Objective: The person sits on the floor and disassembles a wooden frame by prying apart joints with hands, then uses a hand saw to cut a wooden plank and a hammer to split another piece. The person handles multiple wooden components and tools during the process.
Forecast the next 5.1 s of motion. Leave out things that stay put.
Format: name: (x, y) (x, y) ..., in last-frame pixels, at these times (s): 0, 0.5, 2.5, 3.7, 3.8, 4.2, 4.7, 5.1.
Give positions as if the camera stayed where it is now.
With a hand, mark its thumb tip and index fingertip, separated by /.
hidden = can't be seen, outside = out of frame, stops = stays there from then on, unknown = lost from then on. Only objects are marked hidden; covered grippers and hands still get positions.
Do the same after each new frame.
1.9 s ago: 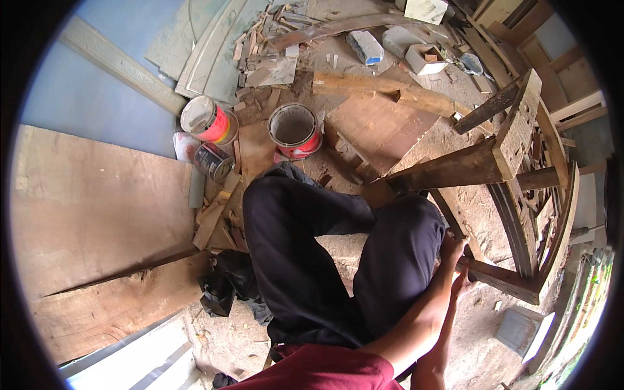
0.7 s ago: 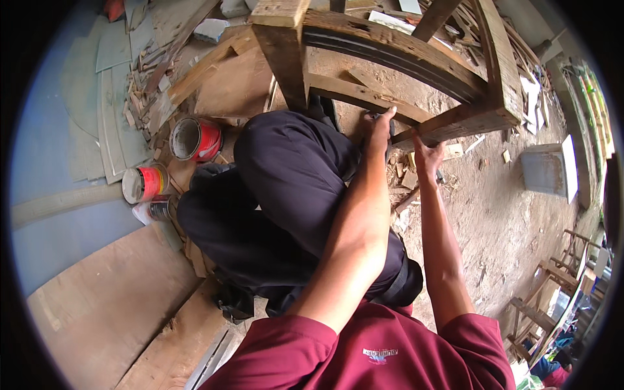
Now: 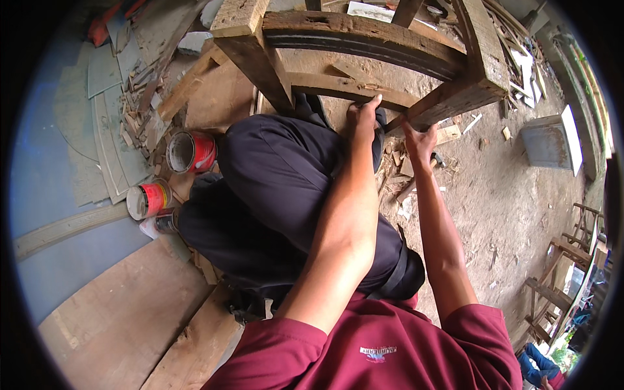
wooden stool frame: (363, 41) (362, 40) (335, 28) (337, 37) (336, 37) (317, 38) (342, 42) (351, 36)
short weathered wooden plank: (349, 89) (348, 90) (327, 87) (330, 85) (329, 86) (334, 87) (345, 90) (349, 91)
left hand: (379, 94)/(373, 100) (378, 97)/(374, 102) (358, 91)/(359, 100) (363, 92)/(361, 98) (363, 92)/(360, 99) (366, 95)/(362, 99) (374, 97)/(370, 107) (375, 96)/(370, 107)
right hand: (404, 117)/(419, 112) (402, 120)/(413, 112) (386, 120)/(418, 103) (390, 119)/(424, 103) (391, 120)/(427, 103) (392, 121)/(425, 100) (397, 122)/(412, 109) (401, 121)/(406, 114)

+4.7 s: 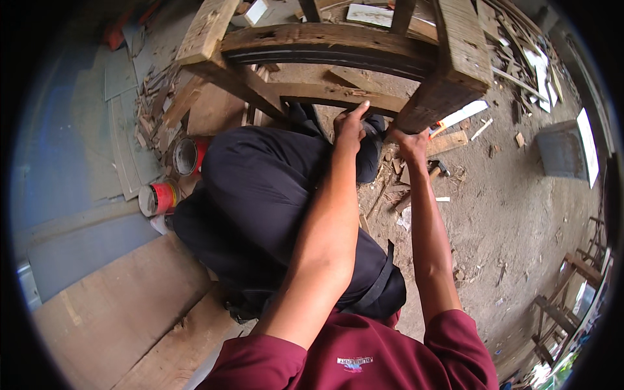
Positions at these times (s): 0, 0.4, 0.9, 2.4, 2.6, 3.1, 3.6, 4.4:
wooden stool frame: (331, 46) (340, 39) (341, 41) (343, 40) (346, 42) (337, 44) stops
left hand: (366, 101)/(363, 112) (368, 100)/(363, 112) (362, 102)/(362, 111) (366, 119)/(367, 121) (371, 132)/(376, 137) (387, 123)/(392, 128) (385, 115)/(385, 117) (385, 122)/(384, 125)

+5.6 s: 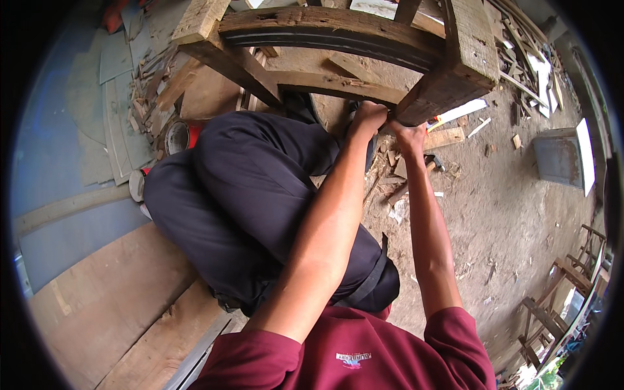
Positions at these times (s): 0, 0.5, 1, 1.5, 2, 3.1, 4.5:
wooden stool frame: (333, 31) (337, 32) (315, 33) (299, 29) (308, 28) (343, 30) (338, 30)
short weathered wooden plank: (337, 85) (339, 84) (332, 82) (313, 80) (332, 84) stops
thin marking stick: hidden (404, 85) (367, 79) (334, 77) (378, 100) hidden hidden
left hand: (385, 110)/(386, 116) (392, 82)/(400, 88) (371, 123)/(366, 120) (346, 89)/(345, 88) (376, 108)/(374, 111) (382, 118)/(383, 122) (368, 100)/(373, 105)
right hand: (391, 120)/(404, 108) (392, 121)/(404, 108) (387, 120)/(414, 100) (381, 117)/(415, 95) (384, 117)/(414, 96) (394, 122)/(399, 117) (392, 119)/(399, 112)

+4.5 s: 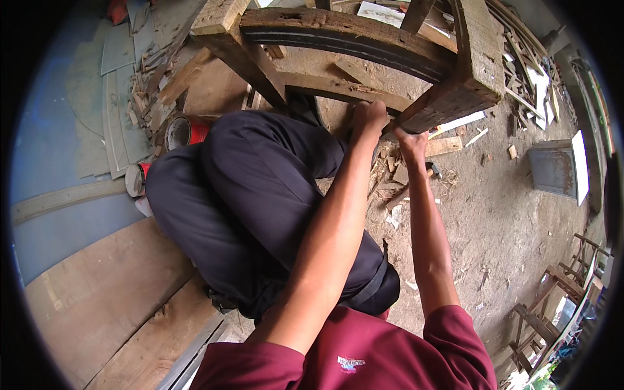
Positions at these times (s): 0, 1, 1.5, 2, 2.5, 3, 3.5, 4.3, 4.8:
wooden stool frame: (351, 36) (351, 38) (353, 38) (354, 38) (356, 34) (354, 36) (356, 36) (373, 42) (360, 32)
short weathered wooden plank: (343, 90) (347, 90) (349, 90) (348, 90) (339, 88) (348, 93) (348, 92) (353, 72) (357, 69)
left hand: (376, 107)/(380, 112) (392, 109)/(392, 115) (396, 111)/(393, 120) (392, 114)/(389, 122) (396, 84)/(401, 91) (387, 122)/(386, 133) (363, 115)/(369, 109) (371, 68)/(349, 85) (356, 56)/(325, 67)
right hand: (396, 127)/(403, 121) (396, 127)/(403, 120) (396, 128)/(404, 120) (395, 126)/(408, 117) (400, 127)/(405, 121) (398, 130)/(405, 122) (399, 127)/(403, 123) (399, 126)/(410, 120) (393, 159)/(402, 154)

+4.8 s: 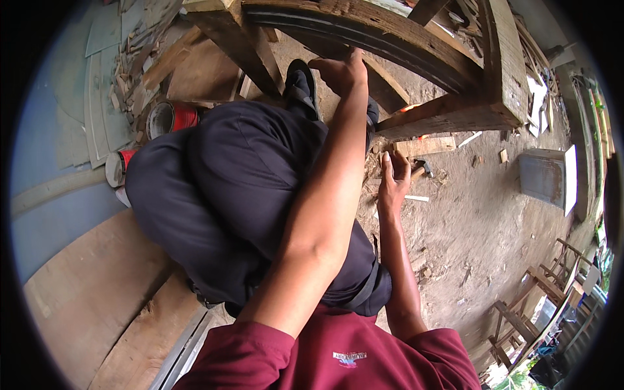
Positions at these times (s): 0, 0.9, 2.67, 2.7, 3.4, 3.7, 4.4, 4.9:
wooden stool frame: (375, 29) (375, 29) (375, 29) (375, 29) (375, 29) (375, 29) (366, 48) (375, 32)
short weathered wooden plank: (356, 60) (344, 85) (177, 76) (161, 73) (135, 77) (130, 88) (173, 94) (191, 82)
left hand: (357, 46)/(321, 56) (302, 68)/(311, 83) (111, 102)/(120, 135) (102, 99)/(112, 131) (108, 101)/(111, 121) (110, 105)/(111, 130) (109, 123)/(120, 102) (117, 99)/(131, 83)
right hand: (387, 157)/(396, 151) (398, 149)/(391, 140) (491, 181)/(468, 129) (488, 165)/(459, 114) (400, 29)/outside (370, 30)/(405, 1) (424, 112)/(439, 111) (443, 91)/(458, 97)

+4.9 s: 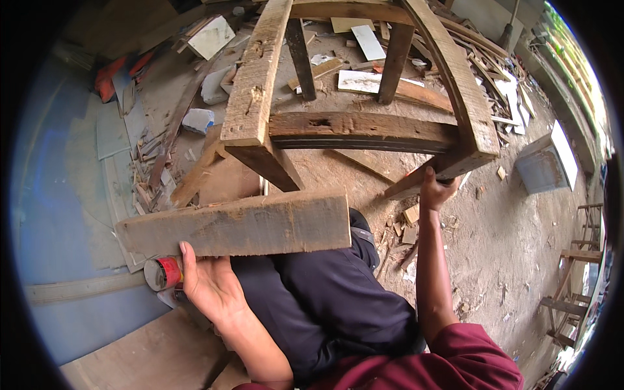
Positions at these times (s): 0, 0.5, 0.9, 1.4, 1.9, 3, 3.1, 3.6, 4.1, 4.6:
wooden stool frame: (361, 130) (363, 140) (365, 133) (365, 124) (368, 125) (341, 49) stops
short weathered wooden plank: (237, 225) (222, 247) (237, 187) (254, 162) (232, 170) (254, 125) (256, 129) (211, 179) (237, 210) (230, 221)
hand saw with orange handle: (440, 187) (440, 187) (440, 187) (440, 187) (440, 187) (440, 187) (440, 187) (434, 172) (506, 171) (373, 204)
left hand: (181, 245)/(182, 225) (155, 252)/(173, 221) (197, 145)/(208, 133) (265, 104)/(265, 101) (221, 125)/(227, 114) (221, 94)/(229, 93) (221, 106)/(229, 105) (181, 186)/(195, 186) (224, 218)/(235, 222) (271, 205)/(249, 186)
right hand: (428, 163)/(441, 160) (500, 184)/(479, 157) (449, 89)/(456, 101) (445, 101)/(457, 103) (459, 87)/(467, 81) (457, 87)/(458, 87) (452, 112)/(455, 113) (423, 177)/(421, 183) (512, 187)/(511, 186) (406, 282)/(426, 244)

